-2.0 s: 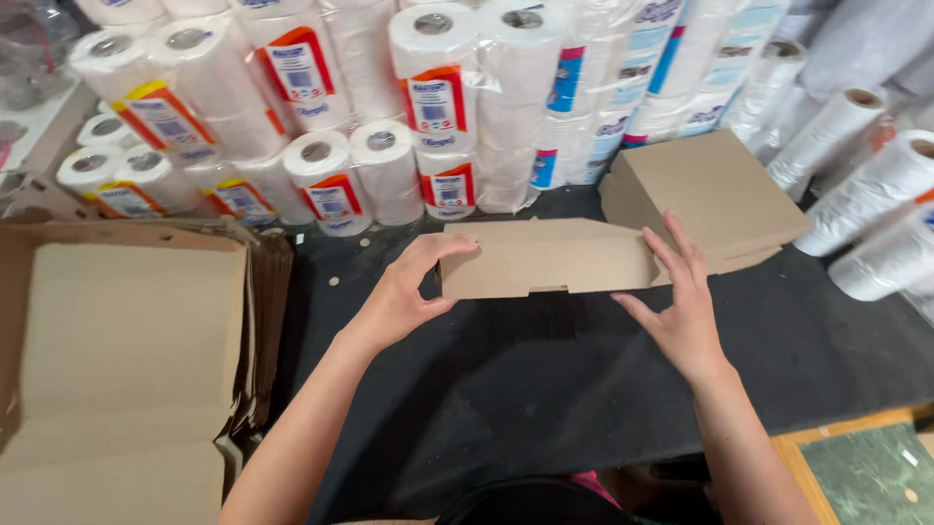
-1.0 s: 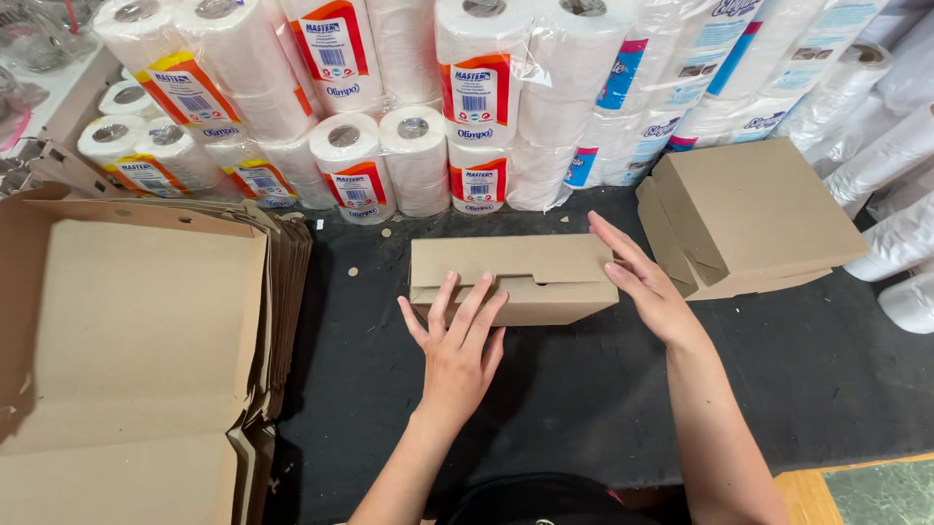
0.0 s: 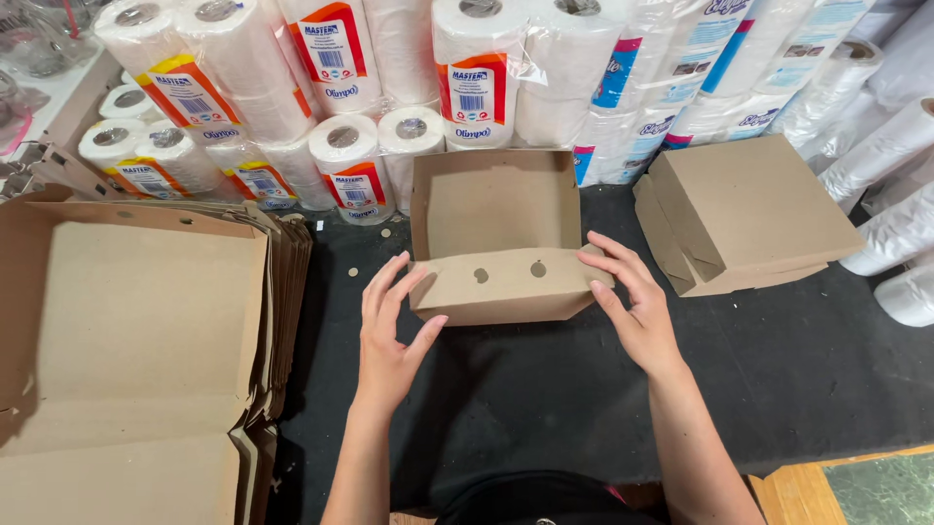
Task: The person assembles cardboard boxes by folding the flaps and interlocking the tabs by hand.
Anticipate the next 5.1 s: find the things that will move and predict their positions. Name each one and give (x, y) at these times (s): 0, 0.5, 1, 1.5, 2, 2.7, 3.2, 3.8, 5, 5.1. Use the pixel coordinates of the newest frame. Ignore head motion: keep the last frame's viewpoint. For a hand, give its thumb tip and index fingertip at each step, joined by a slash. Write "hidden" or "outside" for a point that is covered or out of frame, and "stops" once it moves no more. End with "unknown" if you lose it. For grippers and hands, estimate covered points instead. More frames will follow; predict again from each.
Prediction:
brown cardboard clamshell box: (502, 245) (507, 253) (505, 257) (506, 260) (509, 260) (508, 264) (509, 263) (505, 303) (515, 283) (515, 287)
left hand: (445, 316)/(423, 270) (445, 336)/(419, 282) (443, 346)/(421, 289) (441, 347)/(420, 290) (445, 345)/(429, 296) (435, 329)/(430, 326) (401, 308)/(396, 322) (448, 418)/(452, 404) (477, 356)/(469, 357) (481, 355)/(469, 357)
right hand: (593, 283)/(581, 255) (604, 286)/(604, 288) (607, 288)/(601, 307) (589, 306)/(591, 319) (602, 306)/(613, 291) (585, 306)/(611, 309) (603, 311)/(628, 316) (572, 235)/(590, 220) (568, 355)/(559, 336) (537, 388)/(530, 372)

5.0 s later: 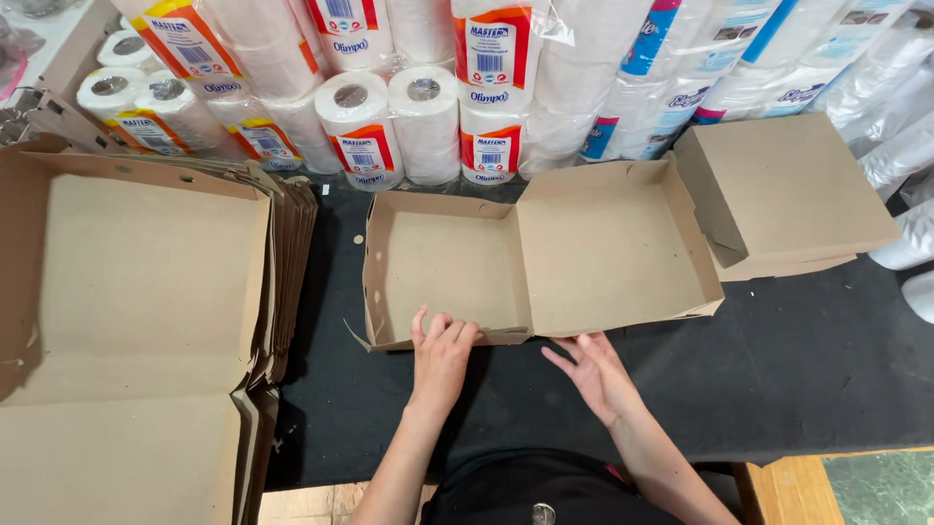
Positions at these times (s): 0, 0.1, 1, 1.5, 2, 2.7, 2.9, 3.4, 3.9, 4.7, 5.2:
brown cardboard clamshell box: (525, 262) (524, 267) (527, 260) (477, 273) (456, 269) (457, 270) (456, 269) (456, 271) (479, 268) (498, 207) (458, 244)
left hand: (482, 335)/(474, 336) (486, 334)/(473, 336) (489, 327)/(473, 337) (431, 342)/(418, 347) (528, 340)/(528, 329) (570, 340)/(563, 338) (584, 337)/(576, 343) (592, 284)/(582, 277) (584, 183)/(559, 202) (315, 179)/(369, 141) (350, 345)/(353, 313)
right hand: (575, 340)/(567, 319) (541, 371)/(535, 354) (532, 344)/(522, 337) (587, 348)/(584, 341) (592, 341)/(592, 336) (604, 345)/(592, 341) (603, 346)/(593, 342) (635, 366)/(624, 353) (641, 400)/(629, 388) (526, 378)/(515, 372) (541, 351)/(532, 342)

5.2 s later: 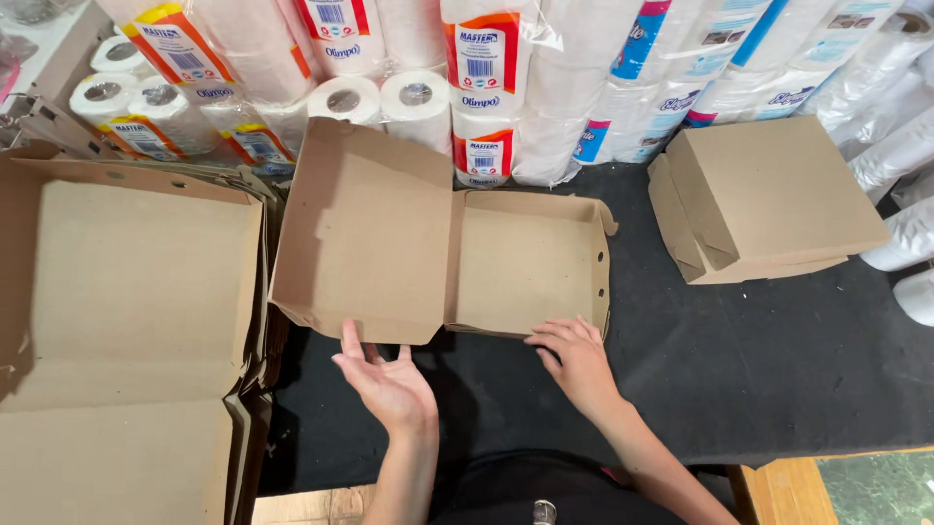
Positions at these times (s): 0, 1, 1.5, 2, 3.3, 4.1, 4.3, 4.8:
brown cardboard clamshell box: (452, 248) (443, 253) (480, 273) (499, 286) (505, 294) (469, 324) (422, 337) (96, 417)
left hand: (342, 350)/(346, 317) (461, 314)/(462, 320) (491, 341)/(489, 342) (353, 364)/(351, 365) (314, 351)/(325, 346) (286, 383)/(285, 355) (224, 457)/(219, 428) outside
right hand: (536, 354)/(527, 345) (549, 327)/(534, 333) (611, 341)/(593, 347) (542, 362)/(534, 366) (486, 407)/(476, 407) (621, 305)/(641, 287) (606, 279)/(612, 268) (292, 186)/(285, 156)

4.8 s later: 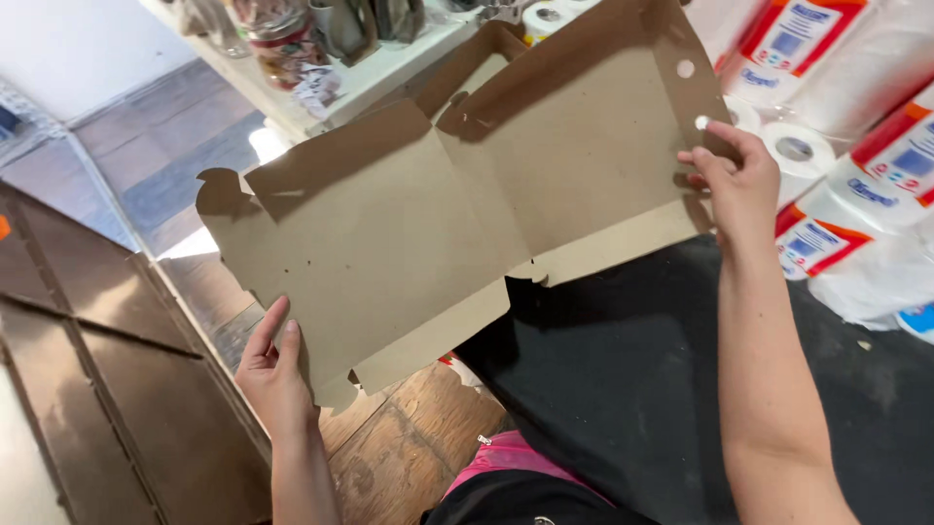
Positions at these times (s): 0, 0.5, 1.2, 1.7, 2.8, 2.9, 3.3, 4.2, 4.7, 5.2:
brown cardboard clamshell box: (474, 204) (420, 213) (421, 198) (428, 195) (455, 190) stops
brown cardboard clamshell box: outside outside outside outside outside outside outside outside (917, 410) (753, 335)
left hand: (294, 321)/(281, 301) (332, 344)/(298, 321) (340, 314)/(297, 289) (345, 308)/(307, 286) (811, 414)/(839, 371) (906, 483)/outside outside outside (853, 361)/outside (717, 314)/(771, 293)
right hand: (697, 150)/(707, 127) (517, 124)/(533, 88) (449, 175)/(457, 106) (450, 173)/(465, 109) outside outside outside outside outside (870, 413)/outside

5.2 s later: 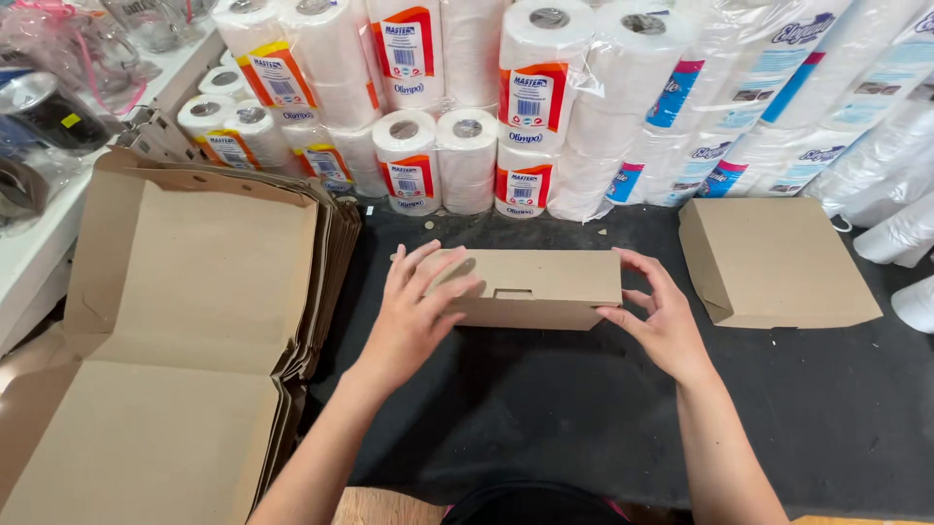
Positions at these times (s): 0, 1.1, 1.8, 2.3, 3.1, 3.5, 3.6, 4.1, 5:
brown cardboard clamshell box: (528, 286) (531, 266) (531, 253) (533, 252) (531, 258) (533, 258) (534, 255) (525, 281) (598, 266)
left hand: (465, 312)/(480, 279) (498, 321)/(496, 282) (469, 321)/(452, 267) (466, 323)/(449, 272) (457, 296)/(454, 302) (443, 279)/(441, 289) (432, 274)/(431, 286) (446, 316)/(440, 322) (477, 338)/(479, 335)
right hand: (598, 311)/(617, 252) (609, 281)/(645, 231) (614, 287)/(612, 303) (650, 276)/(634, 292) (612, 295)/(644, 296) (619, 297)/(647, 300) (620, 297)/(649, 301) (657, 278)/(651, 252) (750, 264)/(726, 249)

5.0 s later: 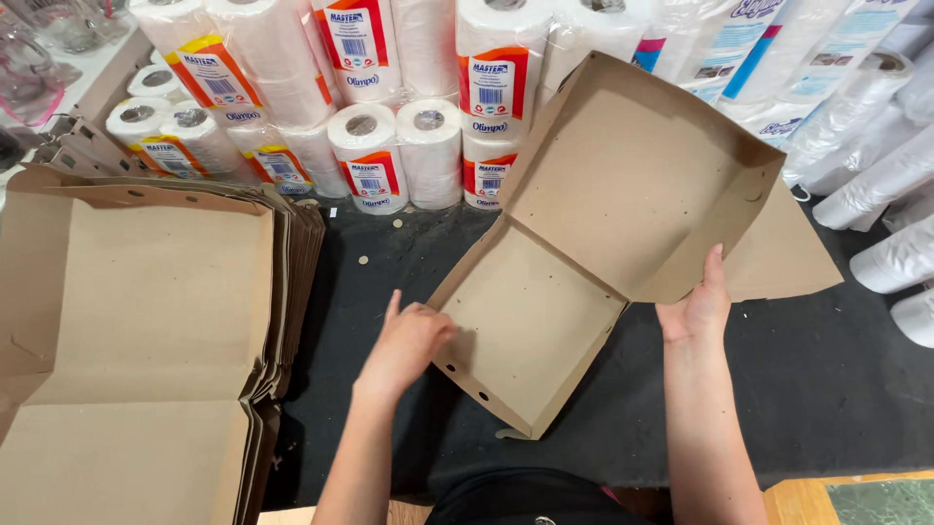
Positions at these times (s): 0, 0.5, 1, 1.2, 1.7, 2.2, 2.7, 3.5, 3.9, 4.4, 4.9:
brown cardboard clamshell box: (572, 255) (560, 263) (519, 276) (518, 274) (519, 274) (510, 275) (460, 285) (458, 291) (456, 292) (457, 292) (473, 288)
left hand: (455, 341)/(457, 338) (540, 365)/(544, 346) (485, 338)/(475, 343) (486, 339)/(476, 344) (488, 337)/(479, 344) (463, 333)/(457, 338) (427, 356)/(423, 356) (510, 353)/(525, 352) (505, 353)/(528, 347) (511, 357)/(524, 364) (500, 243)/(506, 235)
right hand: (721, 245)/(697, 231) (691, 303)/(669, 287) (563, 357)/(541, 354) (514, 377)/(507, 356) (506, 348)/(497, 349) (546, 365)/(541, 338) (555, 356)/(546, 356) (612, 345)/(611, 342) (600, 349)/(593, 349) (635, 329)/(634, 329) (653, 308)/(659, 279)

